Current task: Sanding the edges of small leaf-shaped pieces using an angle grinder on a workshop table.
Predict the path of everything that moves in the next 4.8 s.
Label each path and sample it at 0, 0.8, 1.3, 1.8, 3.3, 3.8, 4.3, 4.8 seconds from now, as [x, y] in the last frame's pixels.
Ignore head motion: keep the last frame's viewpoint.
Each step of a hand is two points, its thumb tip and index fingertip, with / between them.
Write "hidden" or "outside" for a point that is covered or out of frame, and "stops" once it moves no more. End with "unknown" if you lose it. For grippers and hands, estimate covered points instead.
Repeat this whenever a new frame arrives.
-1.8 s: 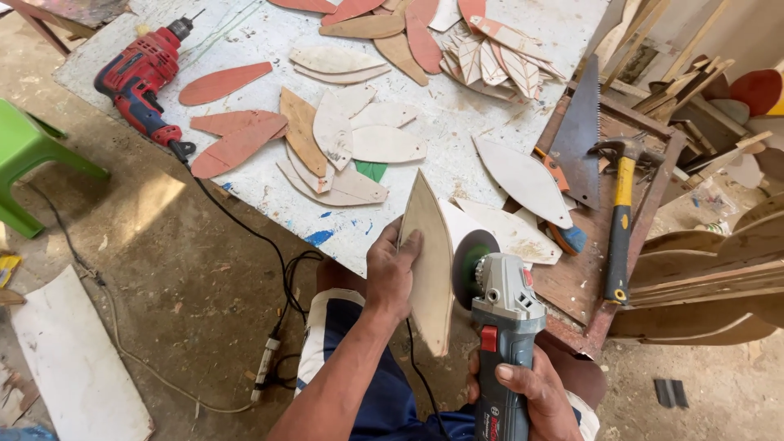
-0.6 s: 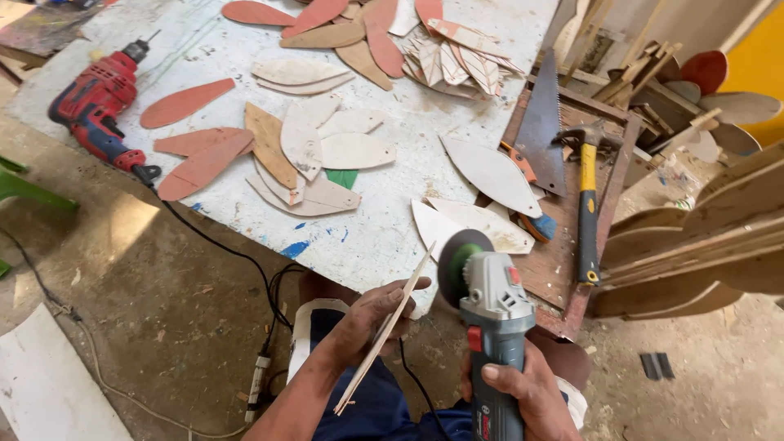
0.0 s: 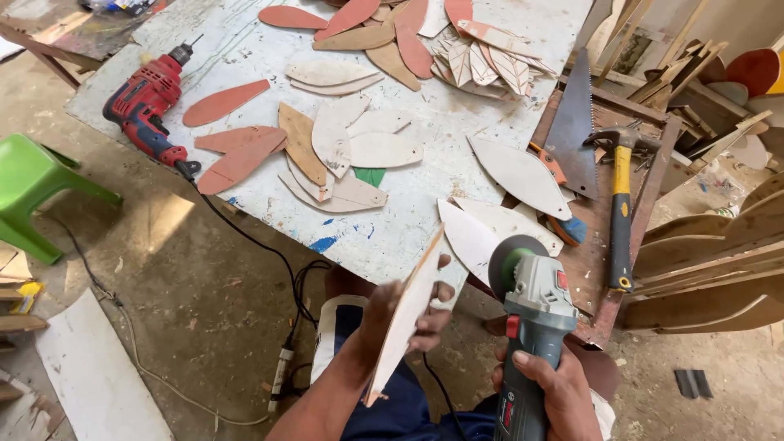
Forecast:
grey and blue angle grinder: [537, 321] [559, 318] [541, 281] [529, 310] [501, 342] [515, 337] [547, 322] [538, 319]
large cream leaf-shaped wooden piece: [407, 314] [429, 219] [464, 253] [450, 226] [433, 219] [449, 274] [435, 323] [400, 218]
left hand: [399, 290]/[450, 264] [424, 213]/[420, 207] [459, 244]/[470, 230] [439, 220]/[440, 204] [418, 199]/[431, 200] [447, 236]/[459, 240] [454, 296]/[462, 292] [378, 213]/[373, 203]
right hand: [519, 351]/[513, 334] [541, 356]/[522, 343] [525, 327]/[505, 297] [514, 355]/[500, 329] [493, 396]/[484, 342] [504, 386]/[485, 360] [543, 377]/[509, 342] [516, 358]/[509, 331]

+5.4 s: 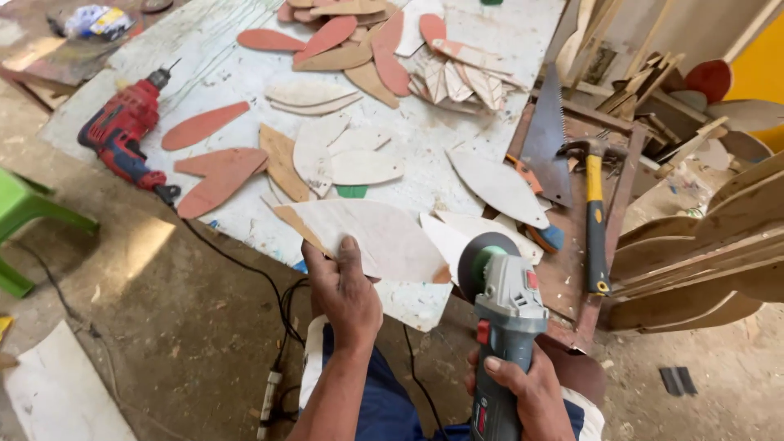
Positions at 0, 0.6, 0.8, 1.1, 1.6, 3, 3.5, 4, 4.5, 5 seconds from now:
grey and blue angle grinder: [508, 316] [504, 317] [495, 319] [482, 327] [508, 325] [506, 337] [502, 335] [478, 334] [495, 337] [482, 341]
large cream leaf-shaped wooden piece: [368, 240] [373, 243] [373, 244] [369, 238] [363, 246] [359, 260] [349, 284] [342, 292] [353, 280] [357, 280]
left hand: [346, 245]/[326, 229] [350, 236]/[335, 216] [354, 237]/[339, 219] [353, 236]/[332, 219] [341, 245]/[305, 244] [348, 290]/[318, 296] [335, 300]/[396, 278] [357, 295]/[384, 270] [356, 282]/[391, 268] [358, 284]/[386, 276]
right hand: [490, 350]/[482, 329] [487, 355]/[478, 331] [474, 358]/[478, 335] [462, 370]/[463, 339] [489, 368]/[479, 340] [481, 364]/[485, 347] [480, 370]/[476, 345] [457, 385]/[456, 349] [485, 382]/[465, 354] [478, 397]/[456, 370]

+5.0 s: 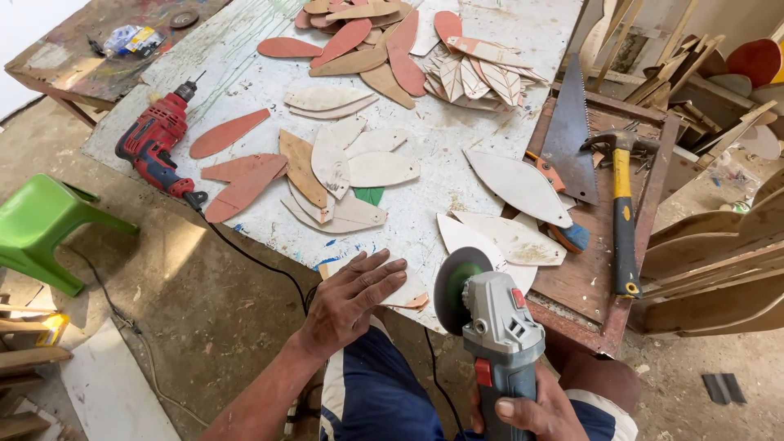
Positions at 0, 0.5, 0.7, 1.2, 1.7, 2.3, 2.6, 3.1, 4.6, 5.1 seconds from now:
grey and blue angle grinder: [502, 343] [501, 332] [503, 324] [503, 318] [496, 317] [489, 322] [488, 327] [511, 324] hidden hidden
large cream leaf-shaped wooden piece: [374, 282] [391, 299] [383, 318] [391, 311] [388, 315] [377, 342] [385, 340] [339, 234] [468, 242] [456, 240]
left hand: [375, 286]/[402, 277] [394, 296]/[397, 275] [400, 296]/[401, 280] [391, 312]/[394, 289] [385, 319]/[390, 290] [391, 323]/[392, 305] [397, 323]/[398, 318] [327, 223]/[306, 210] [442, 219]/[437, 215] [347, 165]/[300, 142]
right hand: [498, 401]/[476, 372] [486, 377]/[466, 356] [484, 367]/[479, 336] [493, 364]/[479, 338] [479, 364]/[471, 340] [479, 369]/[462, 345] [490, 378]/[468, 358] [500, 358]/[488, 336] unknown

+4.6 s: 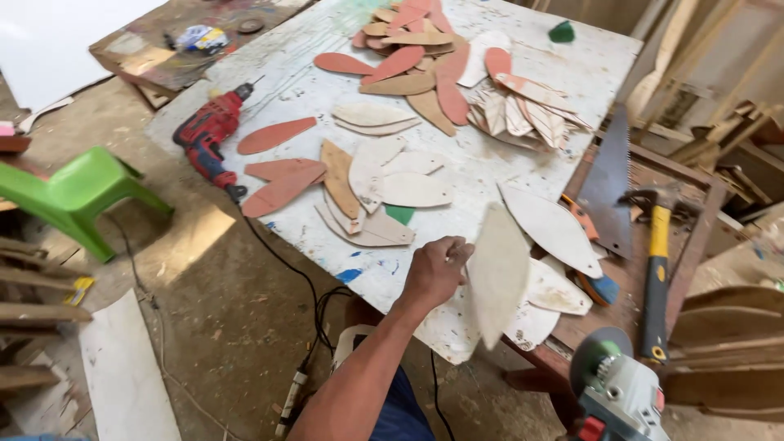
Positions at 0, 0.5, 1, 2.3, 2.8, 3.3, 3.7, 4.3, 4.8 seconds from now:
grey and blue angle grinder: hidden hidden [536, 373] [526, 397] [534, 384] [565, 356] [547, 373] [498, 393] [515, 380]
smudged white leaf-shaped wooden piece: [366, 173] [372, 170] [428, 217] [445, 289] [446, 321] [423, 315] [403, 263] [437, 293] [430, 352]
left hand: [471, 247]/[465, 242] [385, 180]/[344, 152] [421, 209]/[403, 175] [443, 276]/[440, 238] [449, 315]/[460, 272] [427, 312]/[423, 265] [406, 259]/[397, 237] [435, 274]/[443, 271] [462, 319]/[460, 338]

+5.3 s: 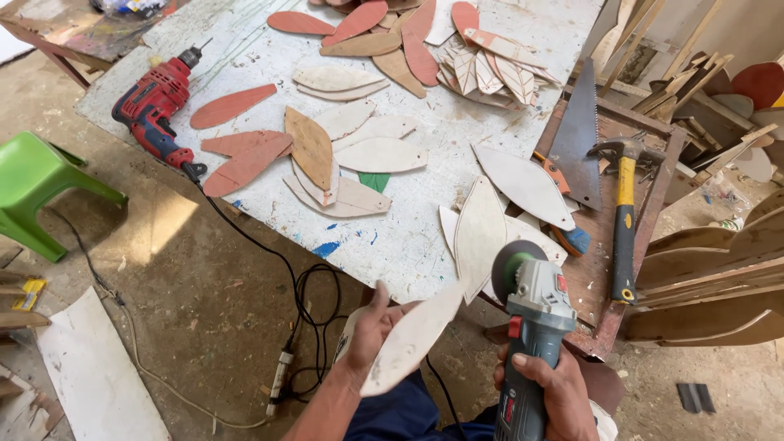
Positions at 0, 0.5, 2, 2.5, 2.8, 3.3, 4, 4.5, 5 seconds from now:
grey and blue angle grinder: [537, 321] [548, 328] [535, 327] [494, 356] [485, 351] [519, 337] [553, 346] [536, 342] [537, 355]
smudged white leaf-shaped wooden piece: [414, 337] [415, 282] [412, 340] [400, 240] [408, 267] [394, 352] [433, 252] [433, 246] [440, 257]
left hand: [377, 285]/[442, 307] [409, 272]/[433, 238] [436, 309]/[452, 306] [381, 208]/[383, 200] [398, 229]/[404, 222] [414, 324]/[432, 318] [421, 228]/[410, 195] [408, 242]/[403, 229] [419, 244]/[423, 234]
right hand: [517, 355]/[512, 325] [525, 361]/[519, 339] [517, 375]/[505, 347] [471, 416]/[468, 366] [465, 403]/[458, 354] [500, 388]/[493, 358] [527, 387]/[521, 369] [506, 384]/[506, 352] [512, 418]/[499, 382]

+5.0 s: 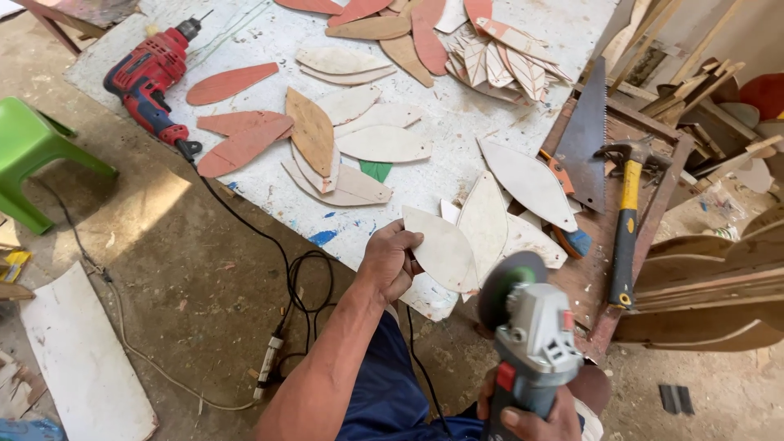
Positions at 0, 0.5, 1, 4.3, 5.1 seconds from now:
grey and blue angle grinder: [534, 353] [556, 351] [534, 347] [522, 344] [504, 345]
smudged white leaf-shaped wooden piece: [441, 249] [435, 227] [448, 242] [463, 260] [463, 260]
tan and red leaf-shaped wooden piece: [310, 132] [310, 132] [310, 132] [405, 198] [447, 238]
left hand: [420, 234]/[424, 224] [413, 214]/[397, 191] [428, 230]/[428, 215] [395, 204]/[383, 196] [429, 244]/[431, 202]
right hand: [507, 414]/[494, 377] [529, 388]/[521, 353] [511, 392]/[497, 355] [479, 401]/[471, 403] [475, 394]/[471, 357]

